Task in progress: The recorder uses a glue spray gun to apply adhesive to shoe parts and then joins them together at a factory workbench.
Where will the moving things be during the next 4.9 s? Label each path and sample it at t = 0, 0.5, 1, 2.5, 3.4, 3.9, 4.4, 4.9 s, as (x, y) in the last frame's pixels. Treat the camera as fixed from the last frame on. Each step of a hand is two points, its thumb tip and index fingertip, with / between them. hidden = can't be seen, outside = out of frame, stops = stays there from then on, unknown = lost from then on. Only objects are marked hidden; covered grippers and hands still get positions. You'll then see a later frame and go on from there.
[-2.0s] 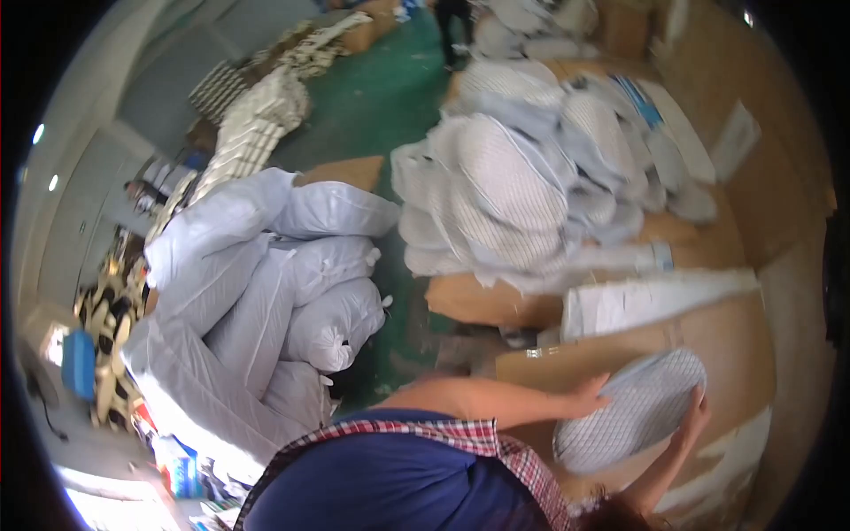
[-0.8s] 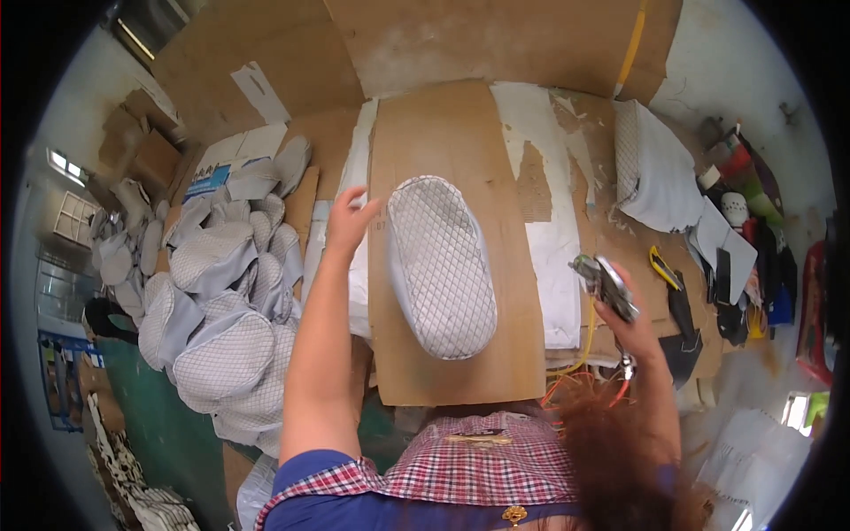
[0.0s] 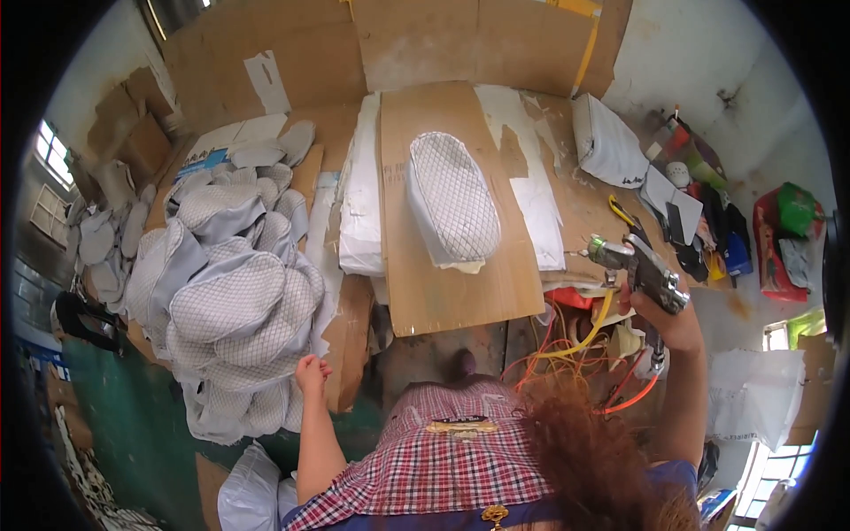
metal glue spray gun: (640, 271) (661, 357) (677, 357) (566, 196) hidden hidden hidden (537, 197)
gray quilted shoe upper: (453, 199) (453, 199) (453, 199) (452, 173) (393, 84) (161, 160) hidden hidden
gray quilted shoe upper: hidden hidden hidden hidden (458, 147) (421, 139) (372, 68) (433, 134)
left hand: (316, 358)/(316, 354) (336, 364)/(336, 360) (337, 367)/(338, 365) (442, 203)/(442, 204) (348, 55)/(342, 54) (108, 172)/(109, 164) (161, 202)/(160, 198) (436, 171)/(445, 158)
right hand: (634, 296)/(632, 256) (657, 382)/(661, 333) (672, 383)/(682, 329) (556, 207)/(563, 181) (515, 150)/(499, 140) (500, 104)/(482, 97) (394, 15)/(381, 13) (505, 162)/(493, 154)

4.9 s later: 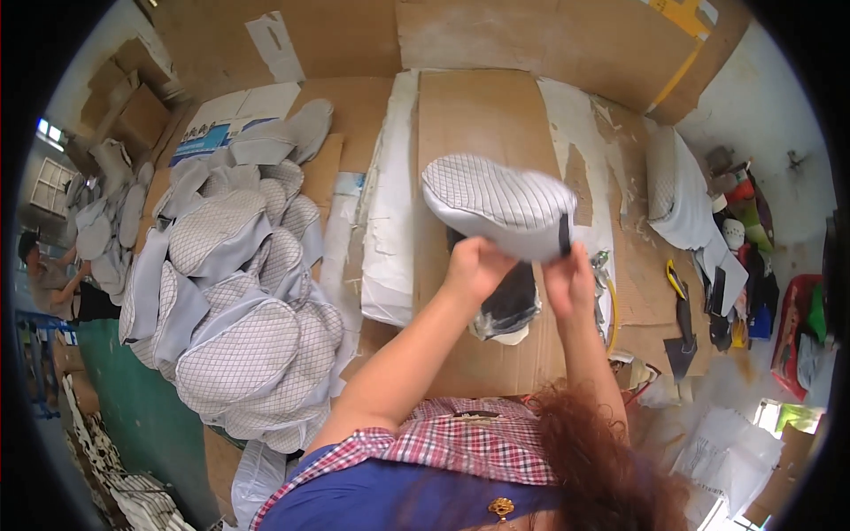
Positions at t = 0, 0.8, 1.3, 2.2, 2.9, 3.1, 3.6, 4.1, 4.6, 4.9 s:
metal glue spray gun: (602, 279) (602, 279) (605, 283) (686, 408) (643, 524) outside outside (699, 480) (717, 388) (630, 284)
gray quilted shoe upper: (499, 204) (488, 261) (512, 268) (512, 268) (512, 268) (512, 268) (512, 268) (512, 268) (508, 260) (533, 223)
left hand: (491, 240)/(504, 219) (450, 322)/(449, 305) (433, 289)/(421, 283) (492, 366)/(488, 343) (389, 400)/(386, 393) (383, 401)/(381, 396) (369, 396)/(370, 395) (488, 342)/(483, 331) (491, 329)/(487, 329) (511, 258)/(514, 256)
right hand: (579, 242)/(564, 223) (525, 312)/(521, 308) (586, 301)/(597, 285) (658, 408)/(672, 366) (639, 513)/(660, 477) (643, 525)/(669, 490) outside/(662, 504) (684, 484)/(706, 444) (703, 397)/(713, 360) (621, 291)/(634, 268)

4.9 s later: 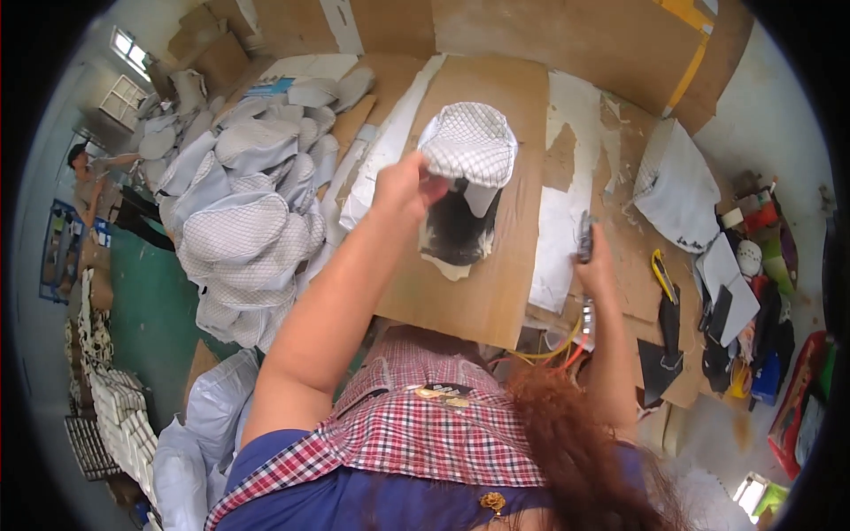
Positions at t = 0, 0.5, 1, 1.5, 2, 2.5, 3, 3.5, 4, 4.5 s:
metal glue spray gun: (586, 242) hidden hidden hidden hidden (557, 248) (555, 242) (577, 296) (576, 368) (505, 476)
gray quilted shoe upper: (469, 149) (454, 64) (332, 16) (268, 108) stops
gray quilted shoe upper: hidden hidden (492, 50) (489, 71) (472, 58) (467, 200) stops
left hand: (427, 160)/(432, 161) (390, 49)/(389, 51) (248, 3)/(251, 0) (251, 97)/(254, 97) (428, 86)/(441, 72) (413, 238)/(421, 235) (448, 235)/(441, 201) (468, 276)/(479, 241) (444, 299)/(455, 271) (327, 333)/(329, 332)
right hand: (578, 252)/(594, 227) (497, 74)/(488, 70) (537, 31)/(520, 24) (529, 31)/(521, 27) (539, 87)/(532, 74) (488, 266)/(479, 258) (557, 264)/(567, 238) (561, 323)/(576, 283) (543, 393)/(587, 347) (471, 499)/(525, 455)

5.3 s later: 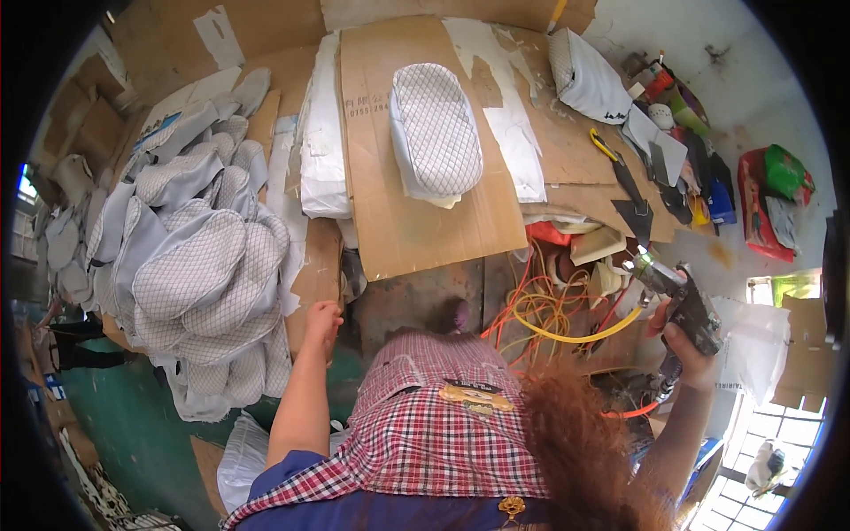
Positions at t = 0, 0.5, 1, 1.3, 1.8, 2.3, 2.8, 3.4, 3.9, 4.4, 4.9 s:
metal glue spray gun: (679, 297) (681, 214) (626, 147) (578, 125) (516, 95) (542, 140) stops
gray quilted shoe upper: (436, 131) (432, 131) (433, 62) (332, 6) (235, 91) stops
stack of gray shoe uppers: (575, 73) (575, 73) (575, 73) (575, 73) (575, 73) (575, 73) (575, 73) (563, 67) outside (457, 41) (437, 220)
left hand: (334, 305)/(336, 302) (429, 193)/(424, 194) (404, 35)/(400, 39) outside (179, 124)/(179, 130) (245, 142)/(245, 144) (543, 93)/(525, 76) (545, 88)/(542, 77) outside (225, 114)/(281, 119) (400, 185)/(412, 158)
right hand: (669, 332)/(676, 278) (680, 245)/(674, 198) (622, 162)/(615, 147) (578, 141)/(575, 132) (514, 113)/(516, 93) (560, 126)/(577, 121) (600, 99)/(605, 101) (612, 97)/(616, 94) (583, 68)/(592, 61) (494, 56)/(479, 21) (514, 209)/(471, 171)

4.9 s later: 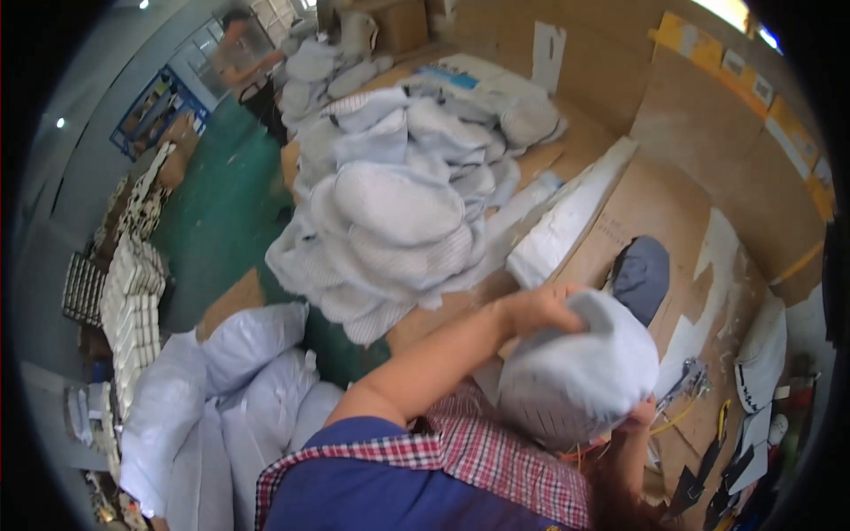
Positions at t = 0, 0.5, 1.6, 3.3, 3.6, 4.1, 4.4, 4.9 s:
metal glue spray gun: (688, 380) (688, 380) (688, 380) (688, 380) (688, 380) (687, 365) (713, 401) (696, 490)
stack of gray shoe uppers: (578, 369) (649, 275) (627, 301) (610, 288) (623, 291) stops
left hand: (582, 330)/(604, 315) (609, 225)/(613, 226) (596, 253)/(599, 262) (560, 298)/(555, 300) (641, 274)/(638, 243) (650, 283)/(652, 254) (568, 251)/(566, 228) (444, 307)/(446, 303)
right hand: (626, 409)/(628, 354) (699, 258)/(689, 244) (665, 305)/(657, 294) (624, 336)/(616, 345) (618, 352)/(619, 354) (663, 382)/(689, 371) (698, 417)/(719, 395) (670, 502)/(710, 465)

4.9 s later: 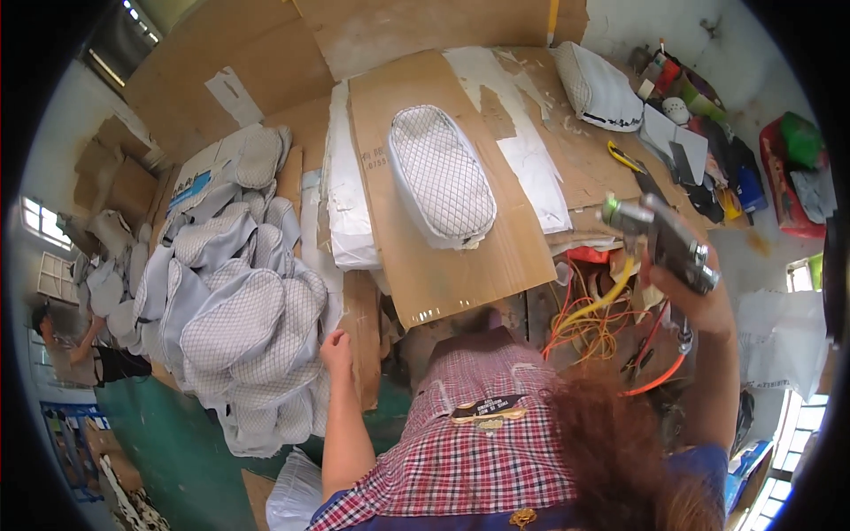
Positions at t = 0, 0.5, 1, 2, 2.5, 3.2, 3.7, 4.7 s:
metal glue spray gun: (664, 239) (685, 275) (721, 329) (727, 250) (685, 163) (568, 166) (548, 185) (548, 185)
left hand: (345, 335)/(344, 331) (369, 358)/(371, 356) (370, 376)/(373, 374) (438, 247)/(436, 243) (430, 230)/(427, 231) (418, 224)/(419, 228) (427, 236)/(427, 241) (422, 207)/(422, 210)
right hand: (652, 274)/(650, 209) (671, 319)/(674, 247) (709, 367)/(720, 286) (731, 293)/(720, 222) (695, 191)/(677, 149) (565, 182)/(560, 149) (481, 227)/(474, 225) (456, 233)/(457, 236)

